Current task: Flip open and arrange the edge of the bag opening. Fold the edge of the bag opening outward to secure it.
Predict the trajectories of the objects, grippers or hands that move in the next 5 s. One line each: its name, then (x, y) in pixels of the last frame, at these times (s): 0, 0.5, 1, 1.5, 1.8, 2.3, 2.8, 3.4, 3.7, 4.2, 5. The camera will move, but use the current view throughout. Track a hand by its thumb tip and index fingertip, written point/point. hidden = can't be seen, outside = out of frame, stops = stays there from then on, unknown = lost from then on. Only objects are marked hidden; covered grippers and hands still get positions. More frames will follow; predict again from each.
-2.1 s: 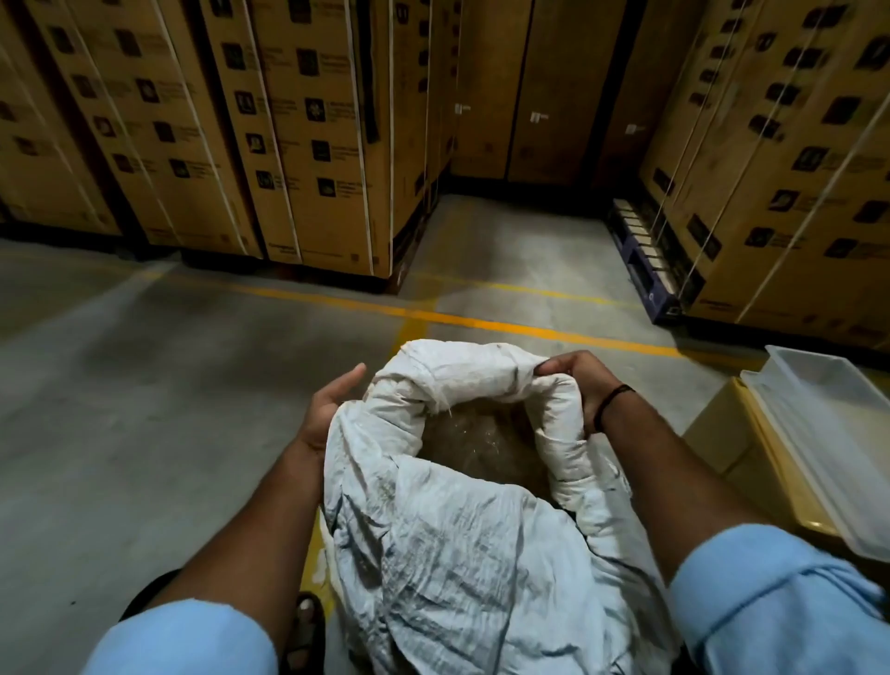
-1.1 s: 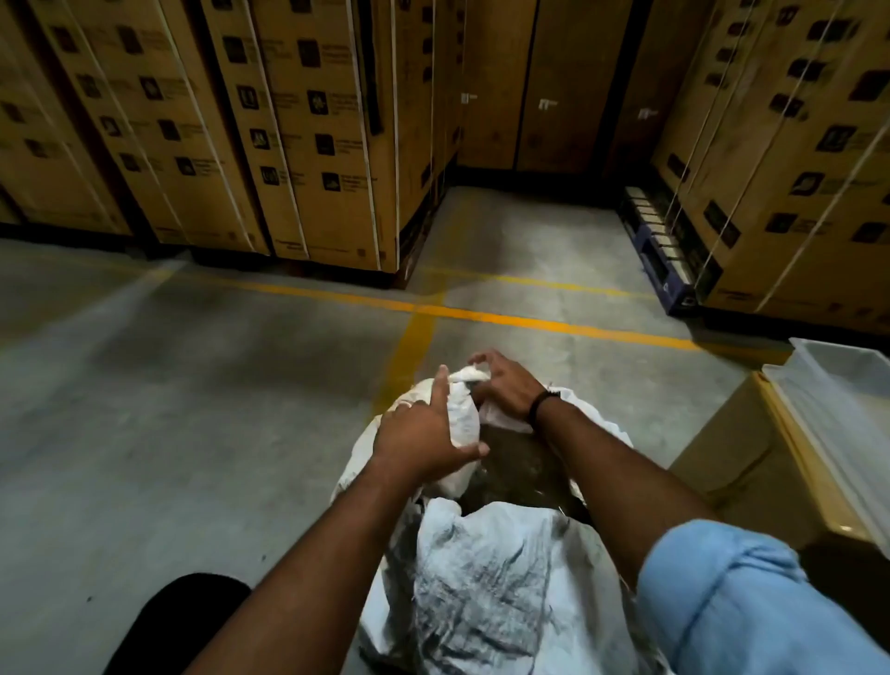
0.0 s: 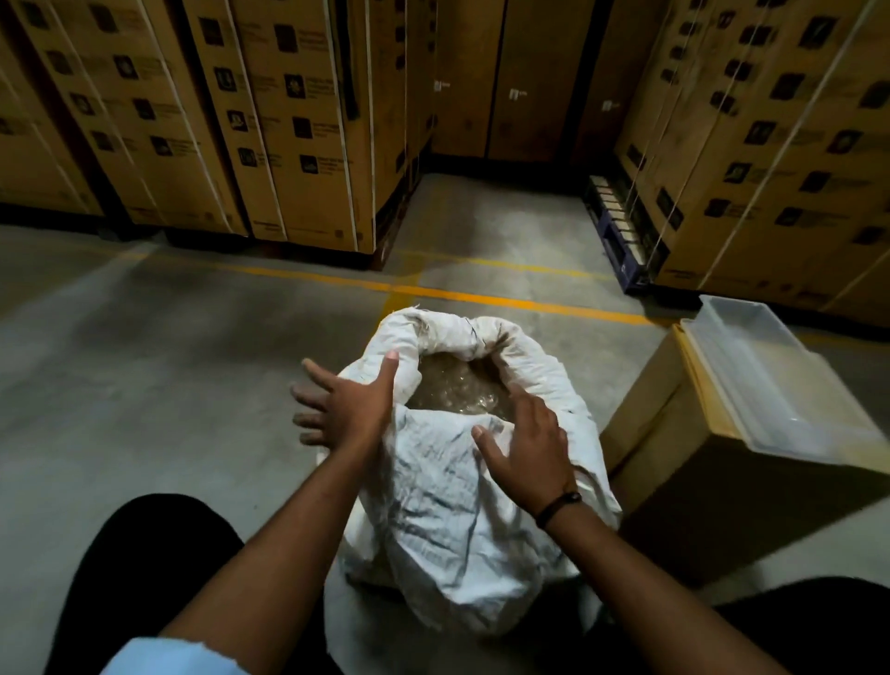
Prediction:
white woven sack: (466, 466) (465, 478) (472, 458) (481, 480) (468, 484) (457, 461) (460, 458) (460, 454) (461, 455) (462, 453) (462, 461)
left hand: (396, 357)/(312, 377) (418, 441)/(418, 444) (318, 419)/(350, 403) (496, 461)/(501, 380) (496, 453)/(515, 413) (460, 464)/(462, 438) (463, 489)/(454, 437) (453, 515)/(454, 454) (458, 498)/(458, 493) (443, 515)/(454, 472) (431, 404)/(399, 342)
right hand: (481, 433)/(513, 391) (570, 488)/(636, 560) (633, 397)/(594, 375) (616, 379)/(610, 384) (523, 481)/(538, 356) (494, 506)/(483, 395) (496, 458)/(475, 401) (497, 493)/(474, 447) (482, 542)/(485, 447) (500, 524)/(476, 456) (533, 422)/(608, 403)

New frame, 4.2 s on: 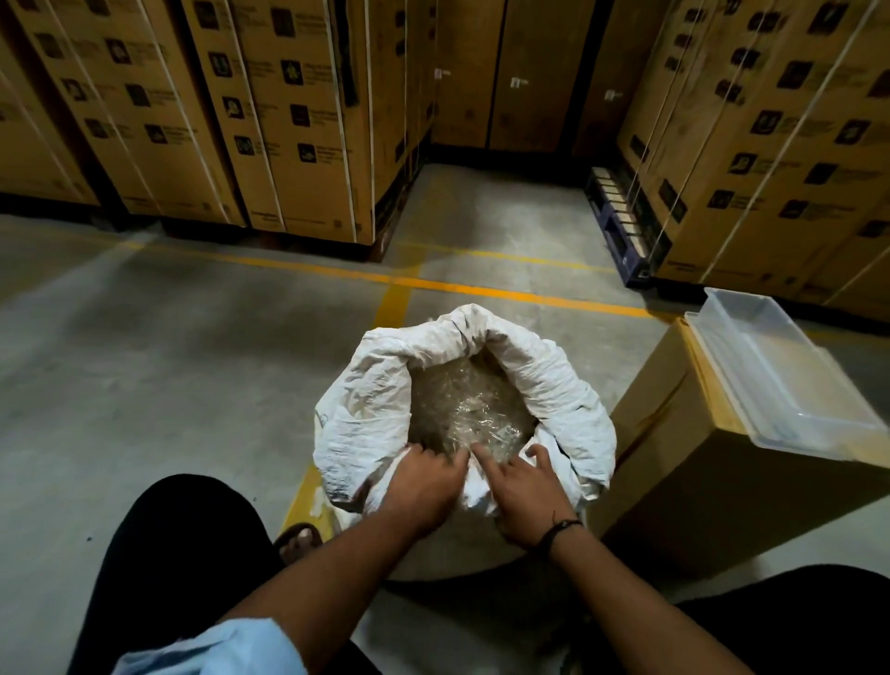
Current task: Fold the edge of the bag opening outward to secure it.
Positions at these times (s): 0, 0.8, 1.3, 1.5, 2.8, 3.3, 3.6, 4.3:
white woven sack: (462, 445) (462, 454) (473, 437) (475, 437) (465, 410) (452, 410) (457, 413) (464, 446)
left hand: (443, 507)/(454, 465) (431, 396)/(399, 333) (477, 381)/(469, 315) (487, 348)/(466, 287) (410, 309)/(412, 309) (390, 283)/(385, 309) (404, 282)/(354, 275) (347, 373)/(358, 365)
right hand: (500, 517)/(476, 448) (534, 415)/(609, 396) (605, 355)/(585, 353) (589, 351)/(642, 343) (465, 355)/(459, 291) (504, 321)/(501, 314) (509, 326)/(542, 298) (625, 415)/(608, 408)

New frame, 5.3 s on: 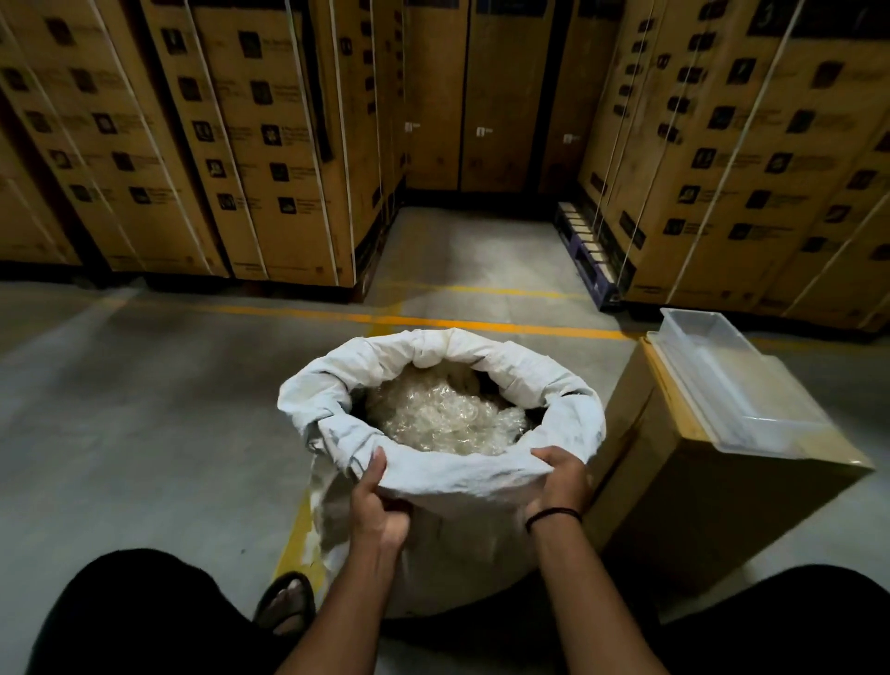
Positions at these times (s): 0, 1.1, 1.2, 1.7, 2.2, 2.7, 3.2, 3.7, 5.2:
white woven sack: (445, 469) (446, 468) (446, 465) (448, 464) (451, 464) (449, 469) (448, 472) (444, 468) (456, 413)
left hand: (394, 448)/(403, 449) (409, 490)/(423, 453) (404, 473)/(419, 447) (419, 496)/(423, 468) (441, 536)/(433, 482) (450, 528)/(435, 484) (361, 444)/(288, 471) (305, 415)/(337, 420) (407, 321)/(369, 305)
right hand: (525, 447)/(549, 446) (459, 484)/(445, 448) (456, 510)/(442, 443) (461, 471)/(444, 437) (472, 517)/(464, 493) (501, 536)/(493, 497) (534, 438)/(612, 435) (573, 417)/(561, 429) (471, 367)/(504, 327)

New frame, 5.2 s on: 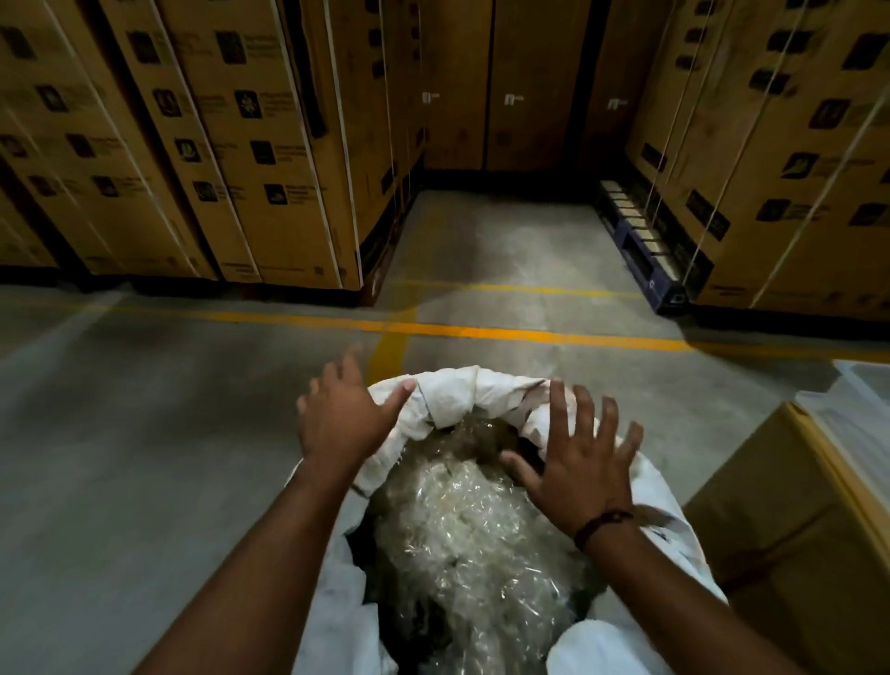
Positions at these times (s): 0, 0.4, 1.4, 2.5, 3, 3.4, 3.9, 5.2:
white woven sack: (487, 536) (484, 583) (468, 644) (468, 670) outside outside (465, 670) (473, 654)
left hand: (410, 380)/(354, 350) (362, 505)/(260, 511) (364, 616)/(276, 656) outside outside outside outside outside/(389, 670)
right hand: (511, 451)/(562, 386) (596, 515)/(695, 517) (596, 627)/(717, 642) outside outside outside outside outside

